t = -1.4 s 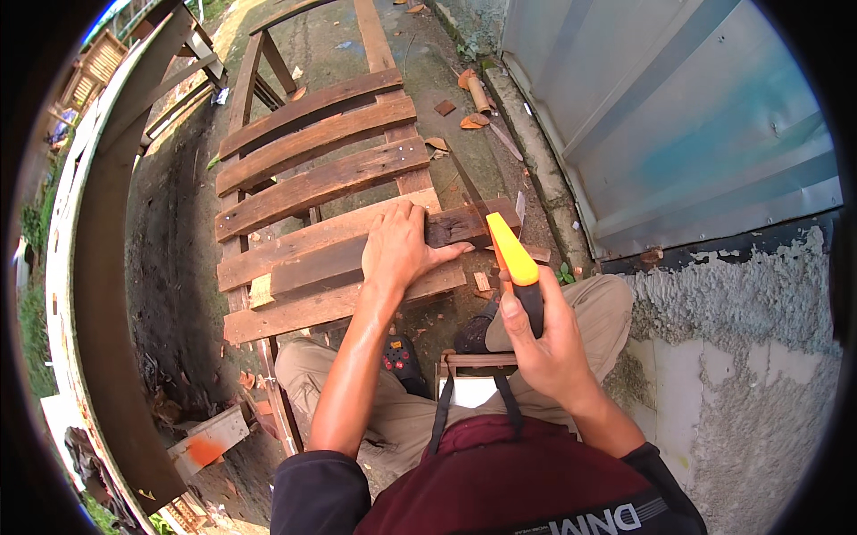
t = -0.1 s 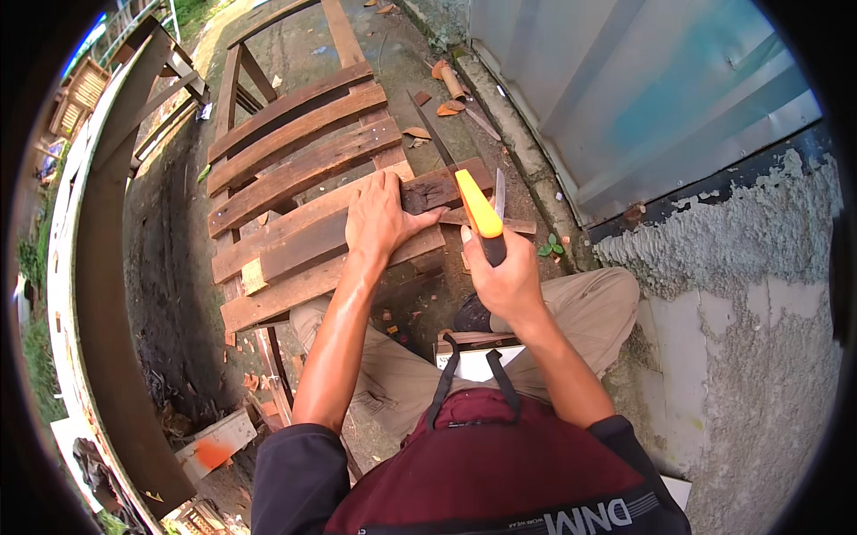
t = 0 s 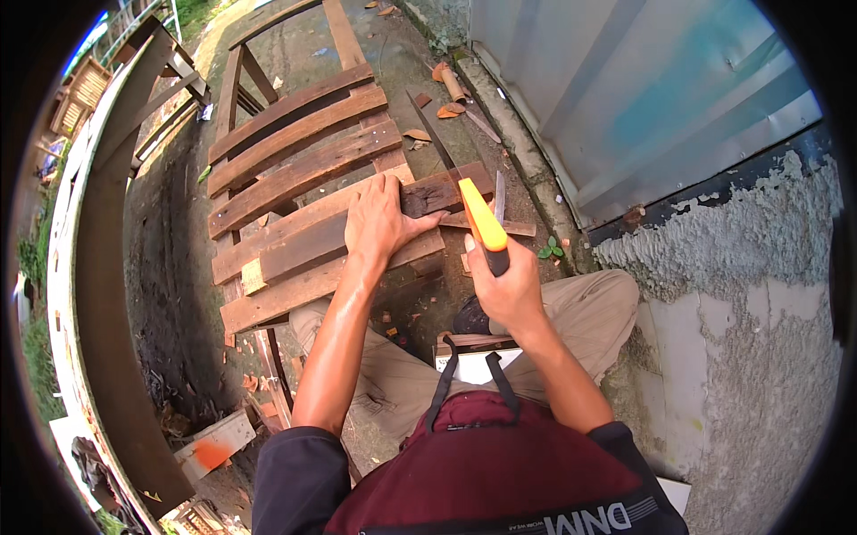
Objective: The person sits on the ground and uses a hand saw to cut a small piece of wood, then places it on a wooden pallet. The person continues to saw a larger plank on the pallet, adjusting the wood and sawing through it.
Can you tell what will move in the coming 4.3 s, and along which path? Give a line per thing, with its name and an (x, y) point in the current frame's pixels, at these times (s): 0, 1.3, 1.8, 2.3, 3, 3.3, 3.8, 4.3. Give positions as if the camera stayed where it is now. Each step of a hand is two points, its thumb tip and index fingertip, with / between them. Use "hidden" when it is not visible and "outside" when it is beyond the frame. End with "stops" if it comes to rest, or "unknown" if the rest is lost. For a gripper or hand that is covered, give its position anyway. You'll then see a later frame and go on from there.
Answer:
hand saw with yellow-orange handle: (465, 187) (468, 227) (463, 223) (478, 271) (494, 261) (486, 270) stops
left hand: (437, 217)/(394, 190) (437, 223)/(393, 192) (368, 165)/(352, 170) (373, 173)/(358, 177) (418, 181)/(383, 168) (423, 210)/(388, 180) (407, 179)/(377, 177) (377, 168)/(360, 166)
right hand: (471, 240)/(476, 252) (475, 298)/(480, 306) (472, 293)/(482, 305) (498, 357)/(499, 358) (516, 354)/(520, 359) (504, 369)/(508, 375) (505, 353)/(508, 356) (503, 358)/(506, 362)

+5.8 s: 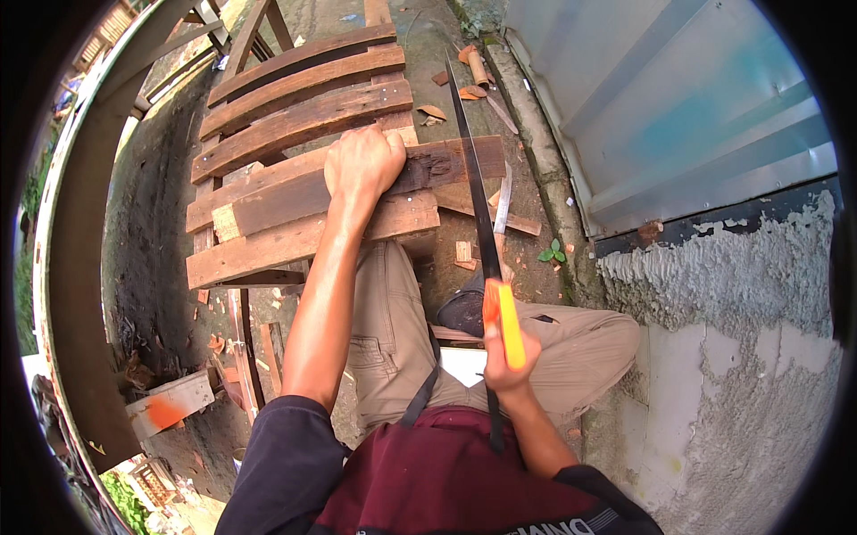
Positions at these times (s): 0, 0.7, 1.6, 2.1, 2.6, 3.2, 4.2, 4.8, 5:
hand saw with yellow-orange handle: (486, 237) (475, 164) (491, 299) (481, 228) (482, 225) (484, 229) (480, 237) (482, 235) (485, 273)
dark wooden plank with pale end: (359, 185) (360, 182) (359, 190) (356, 181) (355, 175) (396, 162) (356, 176) stops
left hand: (387, 135)/(377, 139) (384, 134)/(375, 138) (381, 139)/(372, 143) (380, 134)/(371, 136) (390, 113)/(370, 120) (360, 89)/(352, 95) (422, 187)/(388, 149) (393, 133)/(369, 139) (385, 134)/(367, 141)
right hand: (490, 326)/(488, 330) (473, 236)/(471, 240) (498, 385)/(492, 379) (488, 310)/(490, 316) (479, 306)/(484, 317) (474, 313)/(477, 320) (470, 336)/(479, 325) (472, 325)/(479, 325) (486, 363)/(488, 371)

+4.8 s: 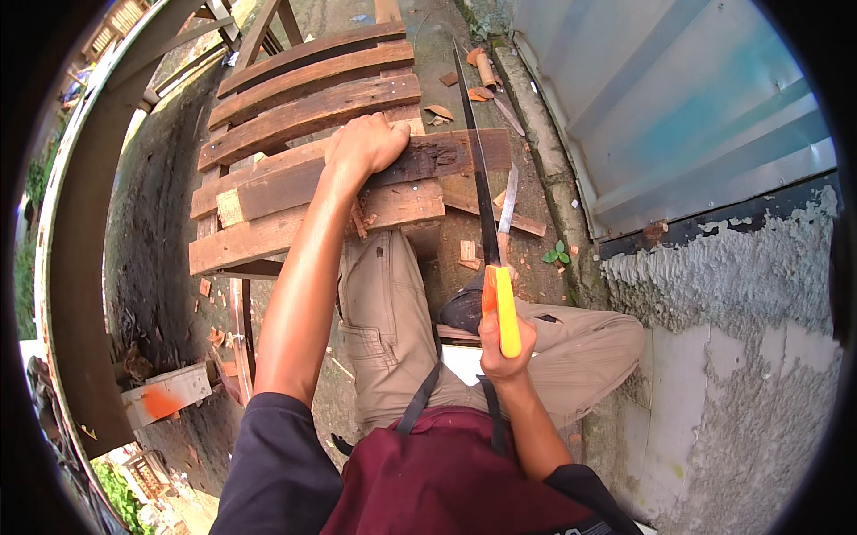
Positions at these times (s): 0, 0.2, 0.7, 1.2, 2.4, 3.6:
hand saw with yellow-orange handle: (487, 227) (489, 268) (487, 225) (484, 177) (485, 194) (486, 210)
right hand: (475, 317)/(482, 320) (489, 360)/(490, 368) (481, 313)/(489, 328) (474, 246)/(480, 265) (486, 283)/(490, 295) (486, 295)/(488, 307)

